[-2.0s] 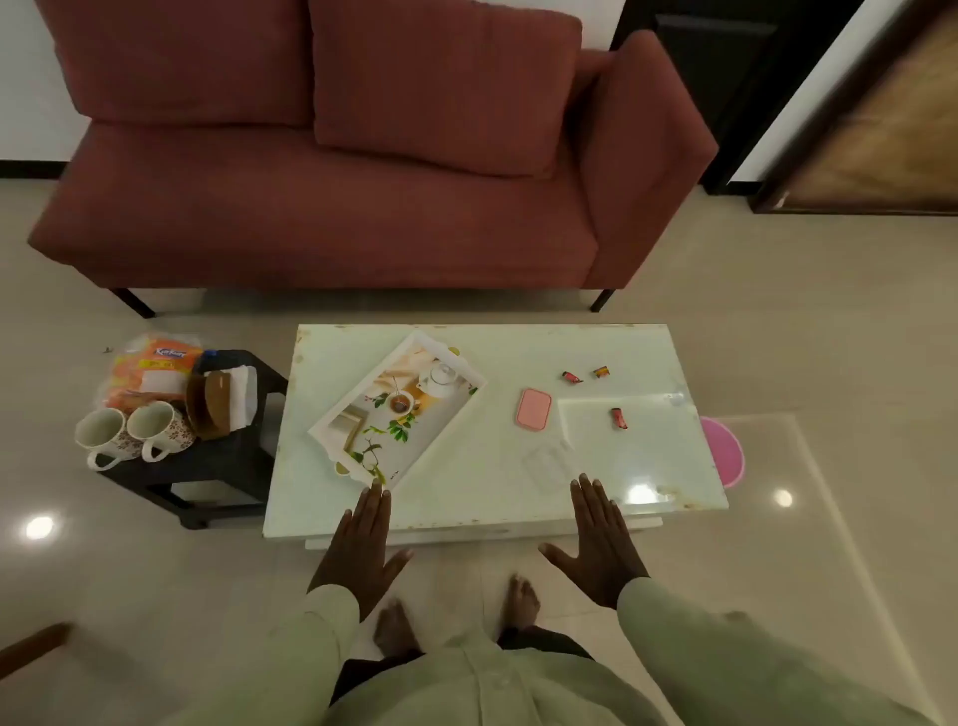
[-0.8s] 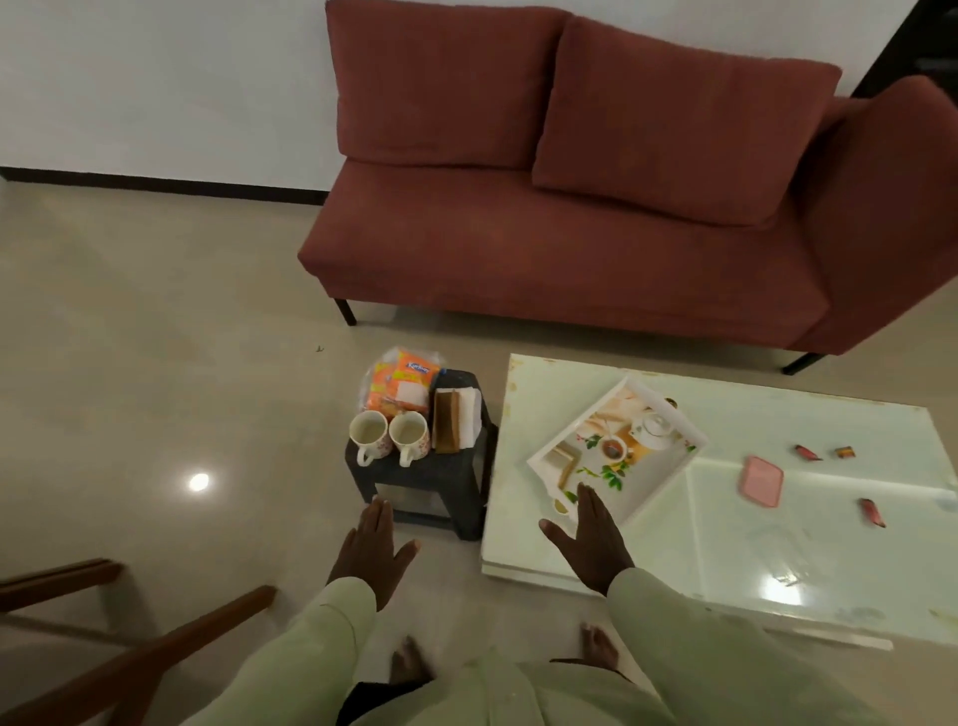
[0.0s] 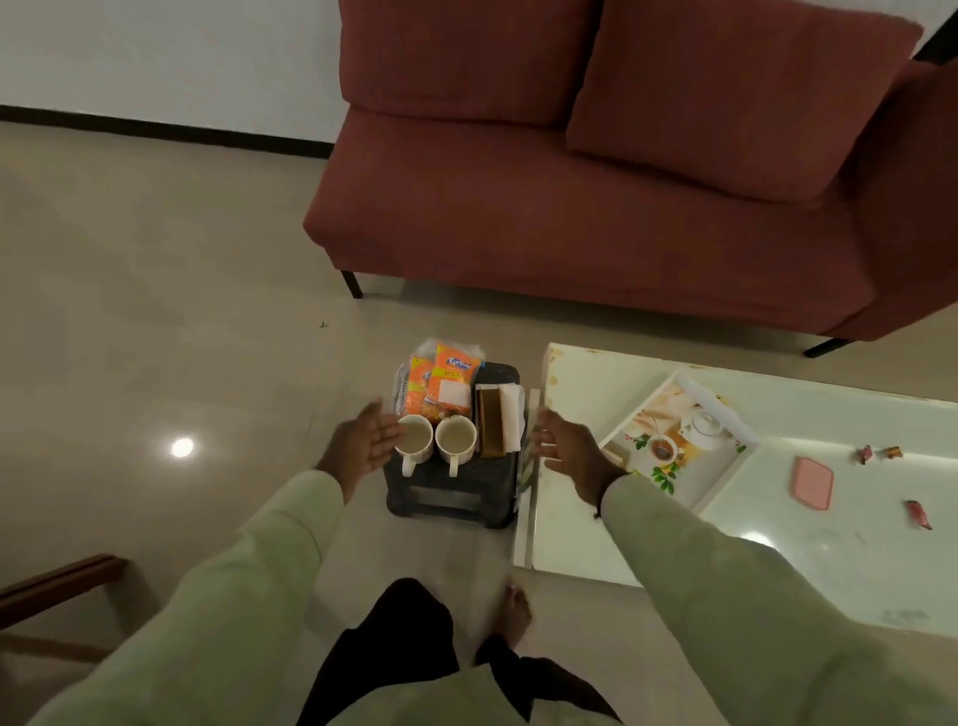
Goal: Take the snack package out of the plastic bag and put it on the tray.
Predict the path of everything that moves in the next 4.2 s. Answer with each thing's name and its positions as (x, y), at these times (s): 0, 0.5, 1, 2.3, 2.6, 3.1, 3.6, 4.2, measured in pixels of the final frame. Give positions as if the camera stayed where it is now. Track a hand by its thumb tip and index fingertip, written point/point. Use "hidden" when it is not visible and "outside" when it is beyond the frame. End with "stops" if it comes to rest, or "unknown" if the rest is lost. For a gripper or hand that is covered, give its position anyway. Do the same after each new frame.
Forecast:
clear zip bag with blue seal: (439, 379) (439, 379) (435, 379) (632, 483) (728, 590) (759, 580) (753, 521) (910, 522)
left hand: (383, 402)/(402, 423) (379, 355)/(382, 360) (421, 365)/(421, 367) (567, 375)/(567, 337) (739, 572)/(746, 565) (779, 520)/(780, 501) (778, 460)/(762, 466) outside/(881, 481)
right hand: (538, 412)/(529, 430) (469, 352)/(470, 367) (444, 370)/(464, 351) (670, 545)/(695, 546) (777, 641)/(818, 657) (803, 617)/(819, 587) (744, 496)/(769, 486) (917, 511)/(917, 498)

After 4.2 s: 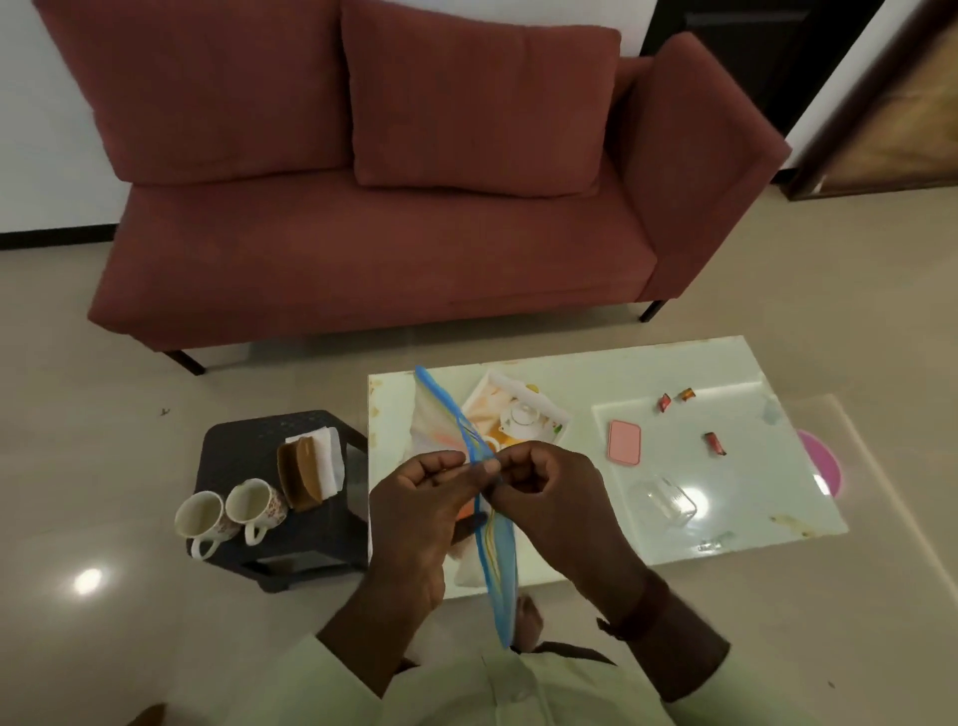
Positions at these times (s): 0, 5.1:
right hand: (484, 481)/(488, 467) (503, 642)/(540, 448)

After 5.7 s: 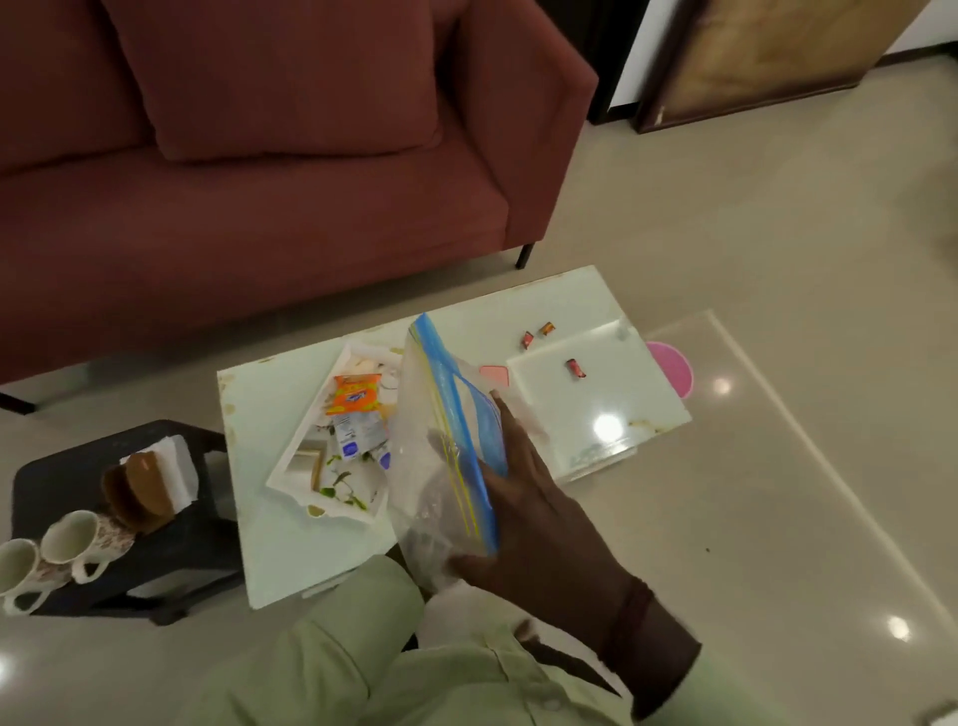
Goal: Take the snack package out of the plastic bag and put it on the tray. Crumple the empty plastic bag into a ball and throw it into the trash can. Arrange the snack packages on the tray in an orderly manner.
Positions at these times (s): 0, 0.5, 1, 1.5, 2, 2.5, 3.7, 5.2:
clear zip bag with blue seal: (445, 457) (736, 482) (867, 418) (890, 336) (862, 311) (709, 346) (748, 324) hidden
right hand: (444, 567)/(437, 435) (766, 537)/(760, 517) (859, 442)/(852, 396) (910, 370)/(938, 306) (875, 321)/(870, 305) (717, 353)/(711, 347) (782, 338)/(789, 309) (633, 457)/(636, 396)

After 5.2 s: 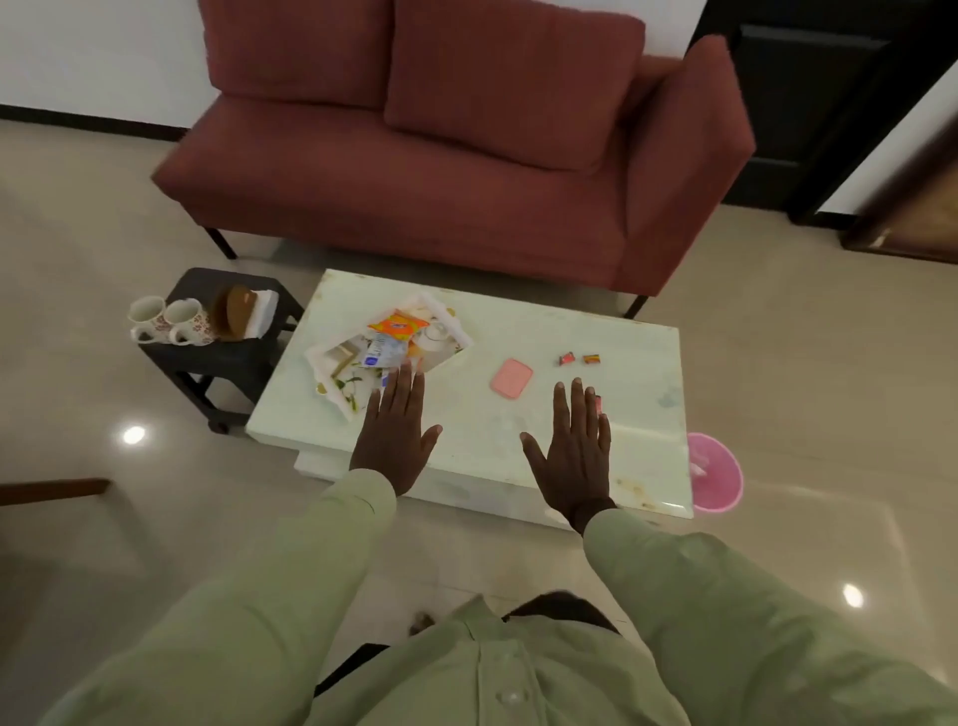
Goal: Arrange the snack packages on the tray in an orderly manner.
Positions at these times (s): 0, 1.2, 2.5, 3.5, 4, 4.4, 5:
orange Kurkure snack packet: (398, 325) (398, 325) (419, 306) stops
orange Kurkure snack packet: (382, 353) (382, 353) (382, 353) (393, 309) (440, 324) (446, 327) (449, 327)
left hand: (436, 425)/(413, 374) (345, 291)/(346, 293) (402, 321)/(401, 325) (376, 308)/(379, 321) (423, 314)/(422, 317) (430, 314)/(430, 313) (387, 382)/(402, 360)
right hand: (528, 436)/(563, 389) (393, 304)/(407, 312) (430, 285)/(433, 286) (403, 321)/(401, 328) (446, 338)/(441, 343) (452, 340)/(456, 346) (401, 392)/(409, 367)

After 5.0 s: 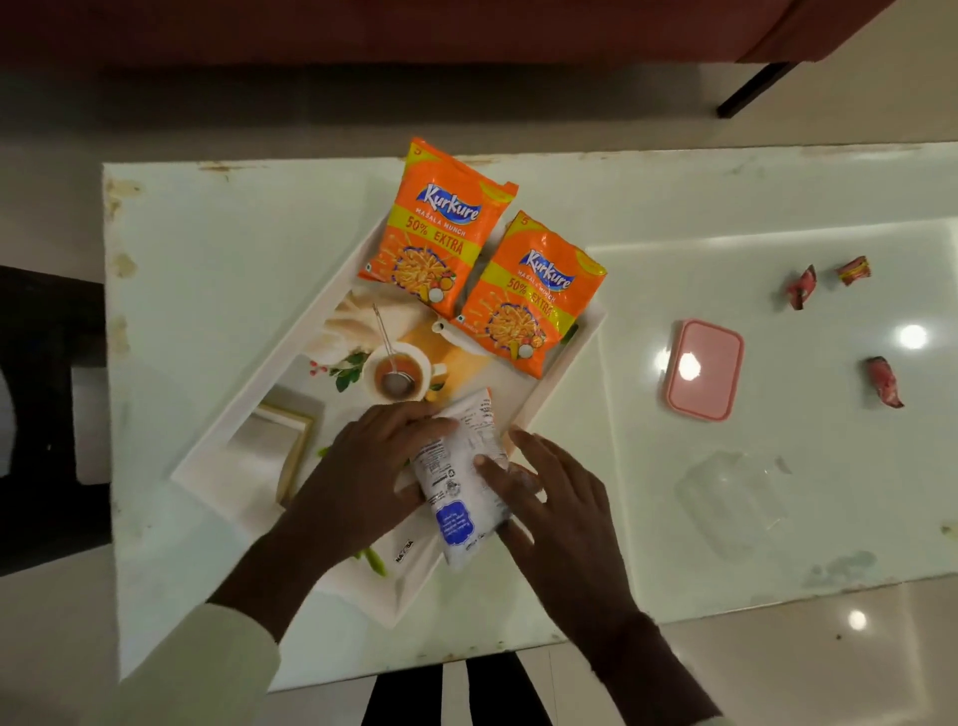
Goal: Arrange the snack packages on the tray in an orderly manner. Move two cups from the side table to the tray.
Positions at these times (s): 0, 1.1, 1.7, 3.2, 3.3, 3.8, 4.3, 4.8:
orange Kurkure snack packet: (463, 476) (444, 325) stops
left hand: (437, 491)/(453, 419) (413, 357)/(413, 368) (421, 684)/(329, 519) unknown
right hand: (489, 518)/(491, 453) (488, 271)/(495, 264) (498, 632)/(621, 467) unknown

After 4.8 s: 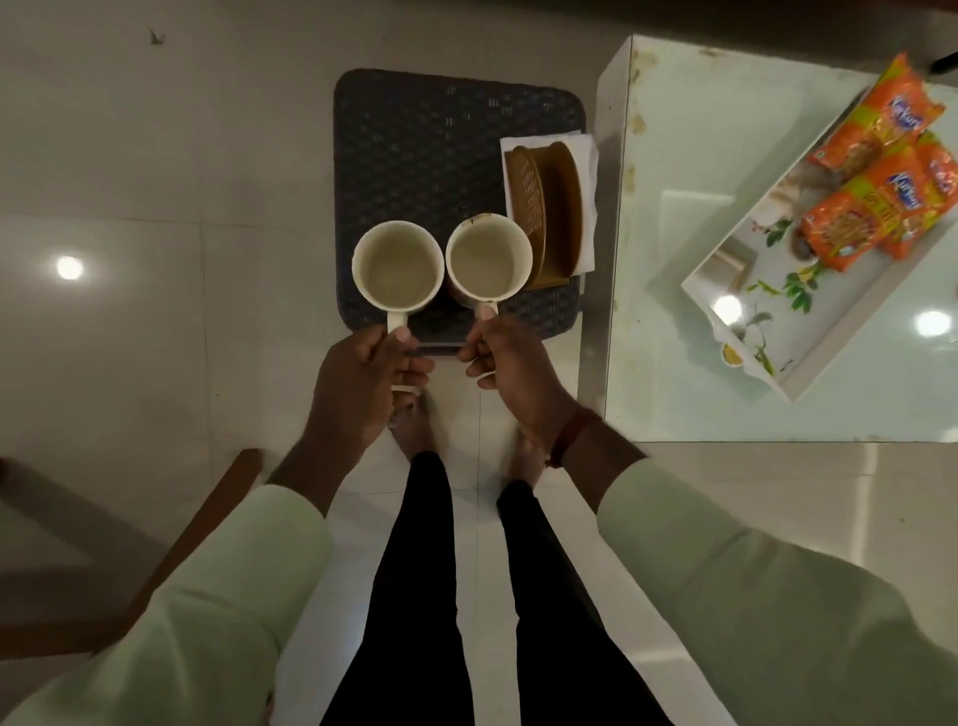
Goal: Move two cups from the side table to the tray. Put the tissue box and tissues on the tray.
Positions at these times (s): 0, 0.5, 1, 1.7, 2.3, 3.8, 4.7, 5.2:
white mug with red pattern: (398, 266) (446, 303) (887, 225) (822, 236) stops
white mug with red pattern: (488, 259) (643, 307) outside (868, 288) stops
brown wooden tissue holder: (543, 214) (543, 214) (543, 214) (543, 214) (543, 214) (576, 199) (783, 319) (772, 320)
left hand: (402, 328)/(416, 349) (433, 407)/(437, 417) (840, 293)/(865, 317) (800, 274)/(810, 290) (835, 277)/(825, 224) (558, 147)/(590, 123) (758, 303)/(783, 268) (743, 309)/(767, 267)
right hand: (486, 309)/(469, 342) (641, 402)/(614, 463) outside/(933, 374) (851, 319)/(806, 330) (874, 331)/(853, 338) (569, 250)/(617, 235) (796, 365)/(839, 343) (789, 365)/(829, 345)

